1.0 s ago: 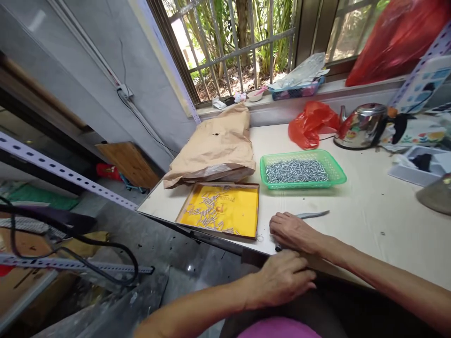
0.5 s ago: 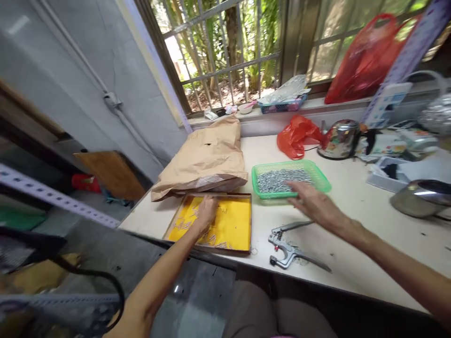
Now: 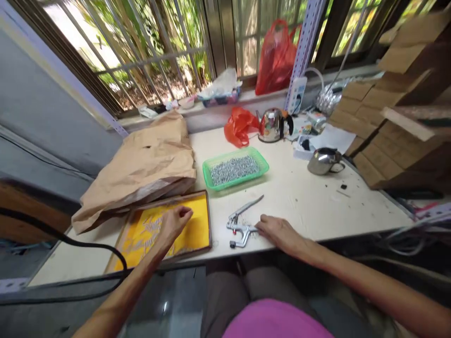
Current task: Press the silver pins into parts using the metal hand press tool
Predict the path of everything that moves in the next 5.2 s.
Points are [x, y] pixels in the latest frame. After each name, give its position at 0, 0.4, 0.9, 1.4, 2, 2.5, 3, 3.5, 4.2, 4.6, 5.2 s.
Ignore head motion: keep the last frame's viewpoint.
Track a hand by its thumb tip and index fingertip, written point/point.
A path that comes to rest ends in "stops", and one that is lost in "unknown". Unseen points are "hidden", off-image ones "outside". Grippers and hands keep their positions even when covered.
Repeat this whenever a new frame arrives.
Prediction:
metal hand press pliers: [244, 226] [246, 226] [248, 226] [248, 227] [253, 227] [261, 223] [260, 221] [244, 227] [239, 239] [239, 239] [245, 230]
left hand: [192, 214]/[192, 216] [237, 235]/[234, 240] [242, 238]/[238, 242] [243, 241]/[237, 248] [249, 237]/[246, 225] [258, 232]/[257, 216] [256, 224]/[256, 218] [279, 250]/[275, 232] [161, 235]/[164, 237] [162, 219]/[164, 222] [205, 220]/[203, 222]
right hand: [262, 231]/[261, 234] [264, 230]/[264, 233] [264, 230]/[264, 233] [263, 238]/[250, 207] [263, 233]/[259, 219] [266, 231]/[265, 218] [262, 224]/[264, 215] [256, 206]/[257, 205] [228, 218]/[224, 218] [233, 183]/[227, 178] [260, 233]/[261, 235]

